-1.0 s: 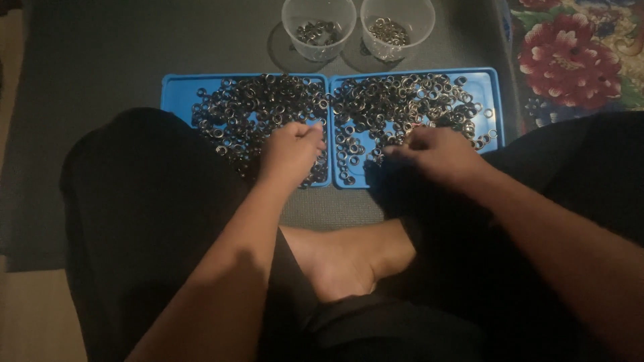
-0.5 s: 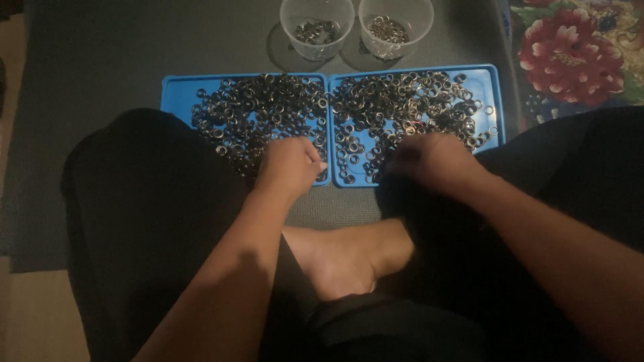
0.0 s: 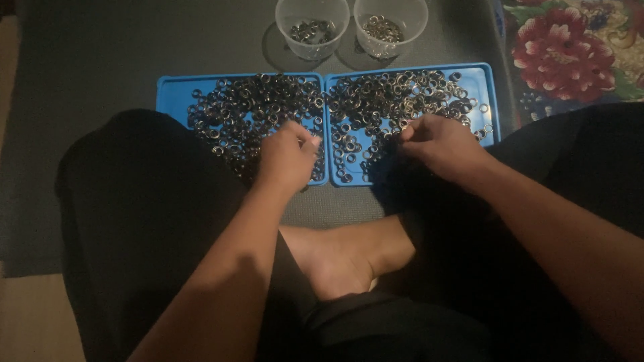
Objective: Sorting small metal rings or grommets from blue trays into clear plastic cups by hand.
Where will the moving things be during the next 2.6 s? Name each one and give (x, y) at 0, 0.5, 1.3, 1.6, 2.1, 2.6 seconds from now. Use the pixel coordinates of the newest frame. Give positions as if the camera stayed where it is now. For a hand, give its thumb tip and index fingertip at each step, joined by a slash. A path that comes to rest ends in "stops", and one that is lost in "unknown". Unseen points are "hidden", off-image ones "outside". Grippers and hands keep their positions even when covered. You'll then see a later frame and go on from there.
small metal grommets: (313, 140) (310, 162) (325, 160) (322, 153) (316, 142) (311, 140)
small metal grommets: (401, 141) (393, 154) hidden hidden (390, 157) (401, 140)
left hand: (313, 145)/(311, 146) (303, 162)/(308, 166) (319, 158)/(320, 162) (326, 168)/(321, 160) (322, 145)/(321, 143) (311, 142)/(307, 145)
right hand: (396, 145)/(403, 144) (393, 162)/(401, 153) (395, 173)/(392, 162) (389, 171)/(392, 162) (394, 160)/(397, 155) (401, 148)/(404, 149)

